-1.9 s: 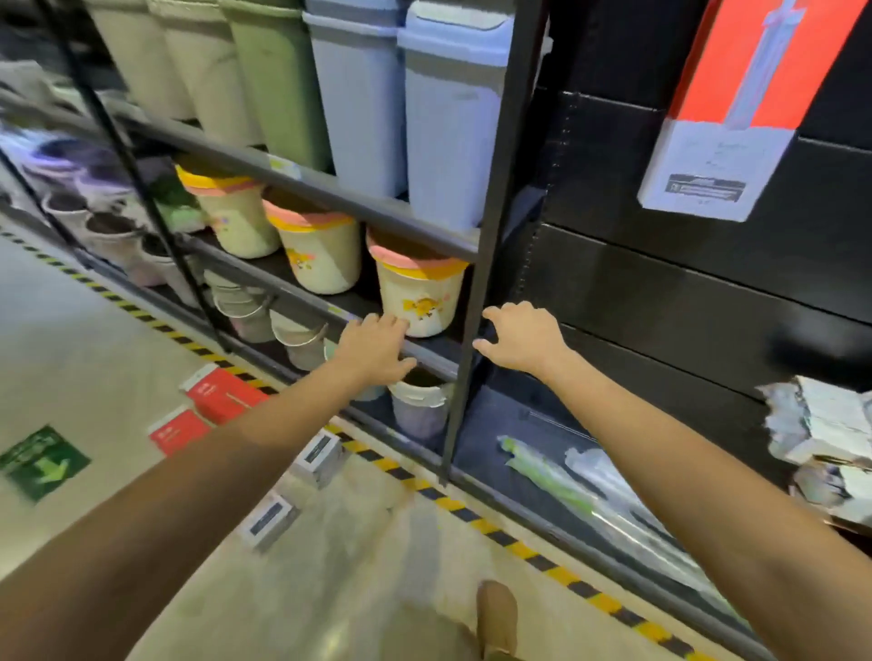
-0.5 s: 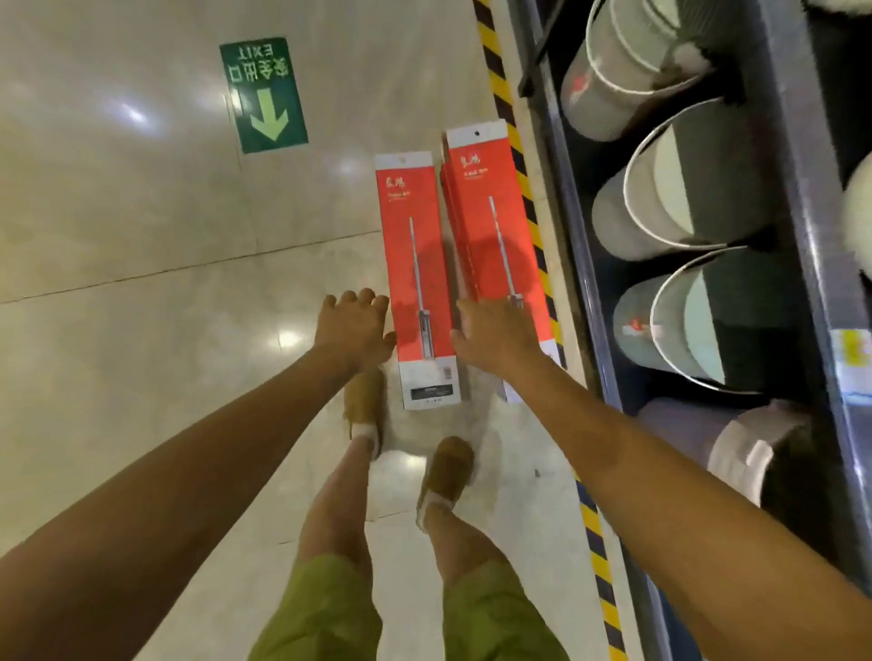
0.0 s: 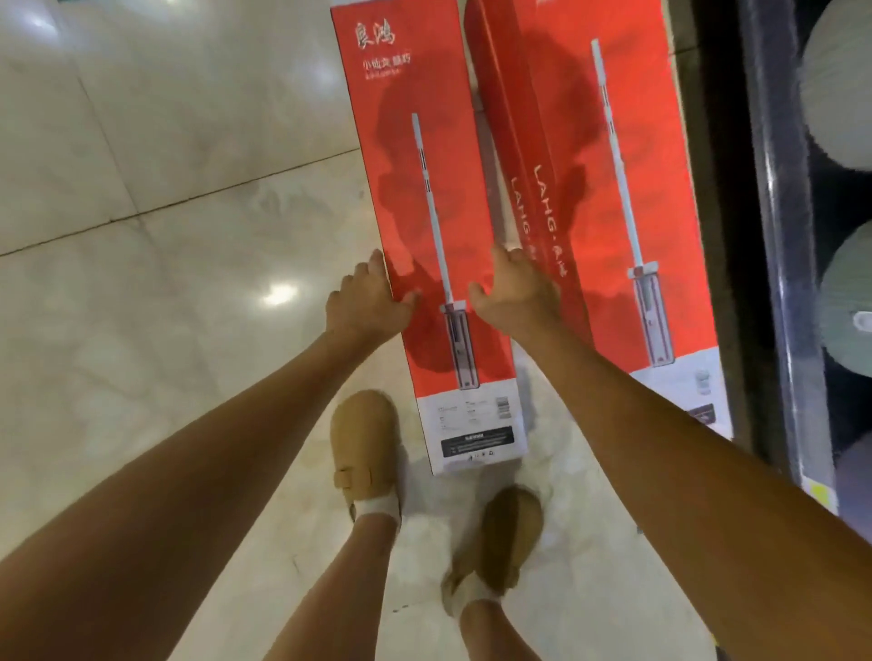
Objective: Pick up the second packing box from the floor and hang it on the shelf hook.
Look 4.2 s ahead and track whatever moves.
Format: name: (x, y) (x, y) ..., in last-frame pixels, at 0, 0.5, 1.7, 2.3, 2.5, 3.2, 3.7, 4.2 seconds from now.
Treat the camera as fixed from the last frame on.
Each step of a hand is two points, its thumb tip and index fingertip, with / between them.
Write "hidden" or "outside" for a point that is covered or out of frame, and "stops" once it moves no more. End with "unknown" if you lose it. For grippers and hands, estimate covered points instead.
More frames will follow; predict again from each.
left hand: (426, 288)/(384, 254) (411, 242)/(401, 240) unknown
right hand: (476, 280)/(491, 250) (460, 250)/(468, 233) unknown

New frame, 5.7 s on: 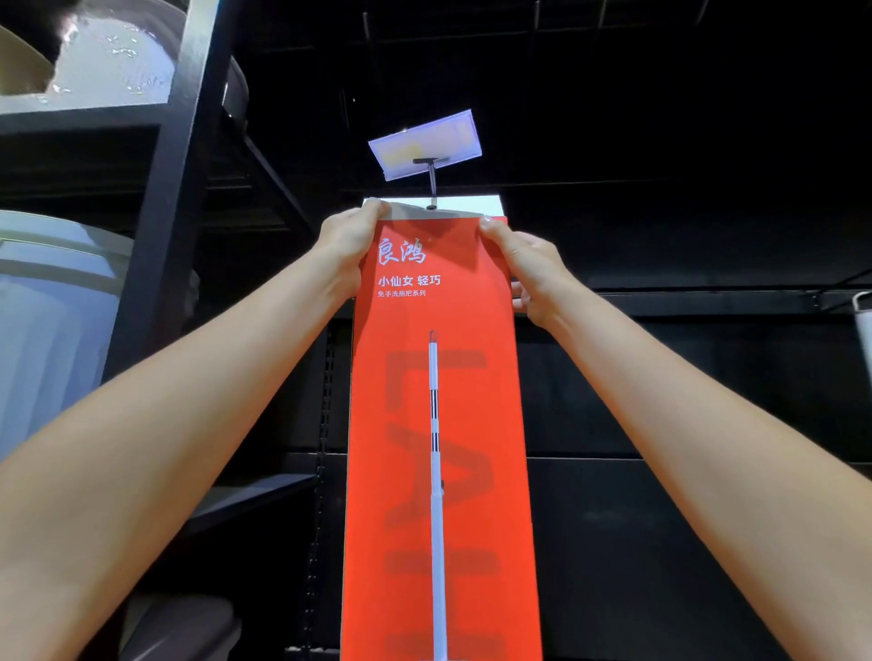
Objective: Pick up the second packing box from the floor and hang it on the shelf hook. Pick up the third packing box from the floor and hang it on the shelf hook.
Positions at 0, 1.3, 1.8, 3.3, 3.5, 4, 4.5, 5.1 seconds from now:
long red mop box: (436, 463) (444, 501) (448, 485) (449, 576) stops
left hand: (392, 209)/(395, 224) (411, 374)/(401, 362) (418, 383)/(409, 381) unknown
right hand: (476, 218)/(478, 239) (480, 367)/(481, 373) (482, 371)/(488, 374) unknown

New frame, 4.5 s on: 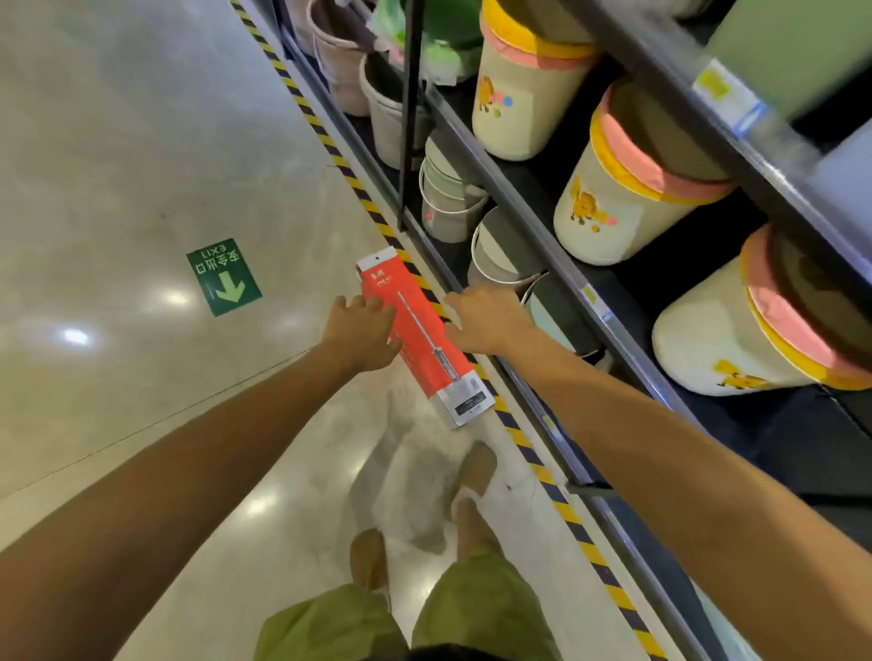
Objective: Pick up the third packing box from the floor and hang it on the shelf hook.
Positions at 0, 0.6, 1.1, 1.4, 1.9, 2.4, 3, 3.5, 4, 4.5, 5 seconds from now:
long red mop box: (424, 334) (424, 334) (424, 334) (420, 340) (423, 348) (424, 297) (426, 277) (555, 426) outside outside hidden
left hand: (402, 338)/(389, 305) (408, 303)/(395, 294) (407, 328)/(389, 329) (405, 322)/(397, 324) (403, 317)/(396, 320) (406, 261)/(398, 274) (376, 103)/(366, 125) (665, 216)/(609, 190) outside unknown
right hand: (446, 314)/(452, 299) (432, 278)/(431, 274) (421, 317)/(425, 305) (416, 311)/(422, 307) (425, 313)/(430, 312) (441, 265)/(445, 261) (462, 255)/(469, 233) (869, 245)/(778, 190) unknown

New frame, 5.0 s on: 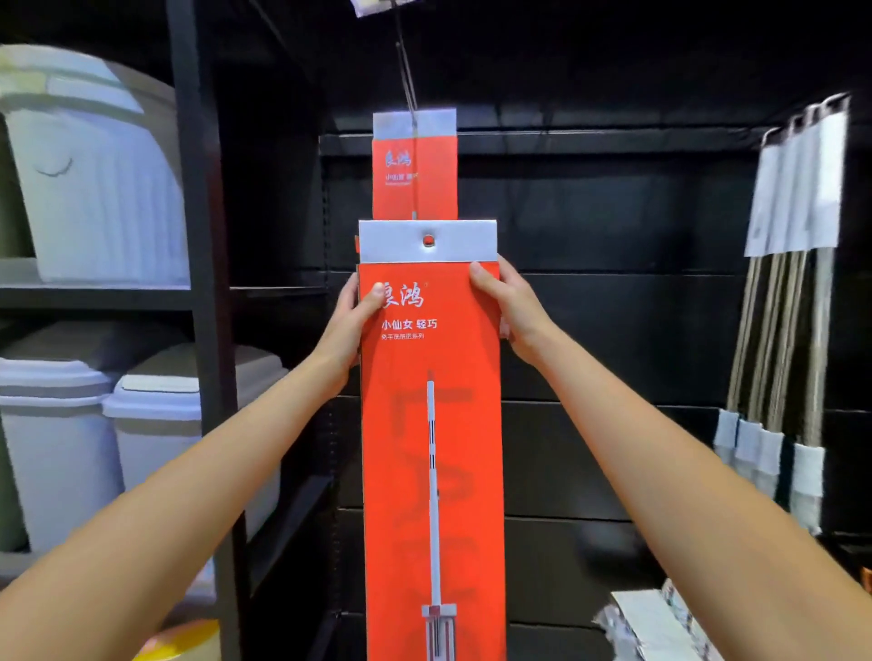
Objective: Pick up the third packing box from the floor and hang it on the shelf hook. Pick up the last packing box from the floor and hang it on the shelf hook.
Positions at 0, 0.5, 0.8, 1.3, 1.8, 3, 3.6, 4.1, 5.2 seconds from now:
long red mop box: (432, 463) (416, 342) (415, 305) (412, 265) (408, 246) (420, 285) (419, 278) (411, 276) (403, 280)
left hand: (392, 283)/(385, 273) (381, 183)/(370, 166) (376, 153)/(369, 132) (367, 93)/(362, 90) (356, 47)/(349, 71) (376, 195)/(367, 178) (381, 201)/(377, 186) (374, 197)/(371, 188) (358, 411)/(330, 366)
right hand: (462, 263)/(461, 252) (447, 169)/(447, 172) (444, 137)/(443, 144) (436, 90)/(436, 102) (428, 59)/(430, 74) (442, 190)/(440, 187) (446, 191)/(449, 183) (443, 200)/(449, 196) (402, 413)/(427, 377)

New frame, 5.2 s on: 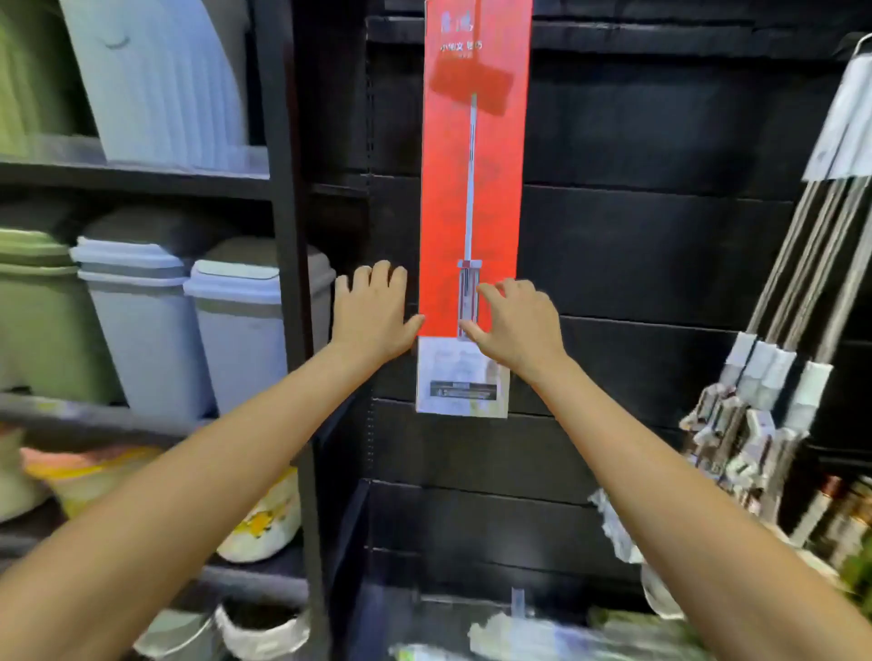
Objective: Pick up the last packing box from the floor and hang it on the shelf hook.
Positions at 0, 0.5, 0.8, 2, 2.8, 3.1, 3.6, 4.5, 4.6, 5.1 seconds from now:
left hand: (423, 313)/(396, 271) (139, 651)/(112, 610) outside outside outside outside outside outside outside outside
right hand: (462, 317)/(483, 288) (222, 615)/(247, 571) outside outside outside outside outside outside outside outside

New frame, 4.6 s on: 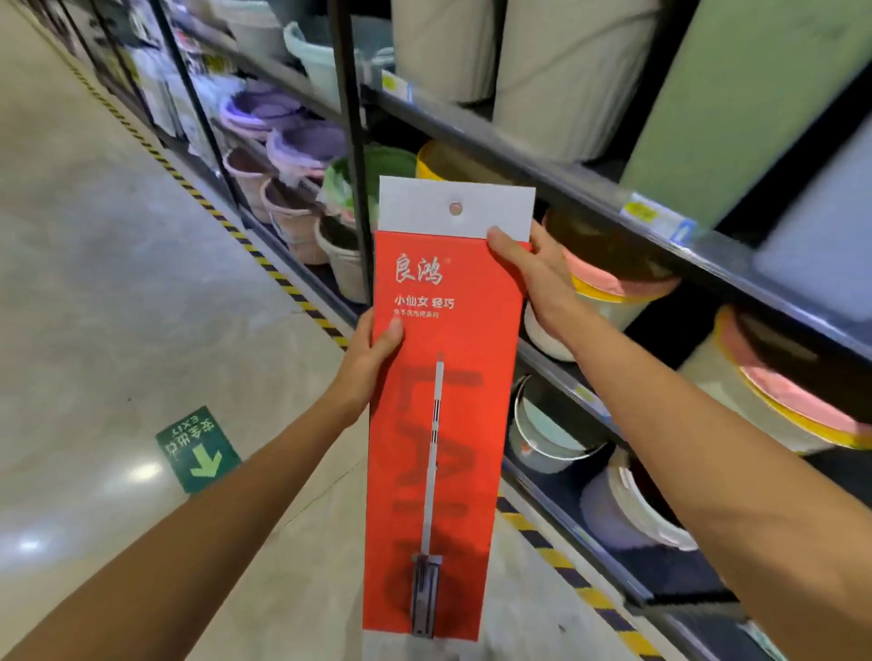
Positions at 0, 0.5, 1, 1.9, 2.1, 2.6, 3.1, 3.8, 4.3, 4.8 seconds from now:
long red mop box: (435, 429) (590, 598) outside hidden hidden hidden hidden hidden hidden hidden
left hand: (409, 318)/(403, 304) (740, 430)/(614, 320) unknown
right hand: (484, 234)/(494, 220) outside unknown

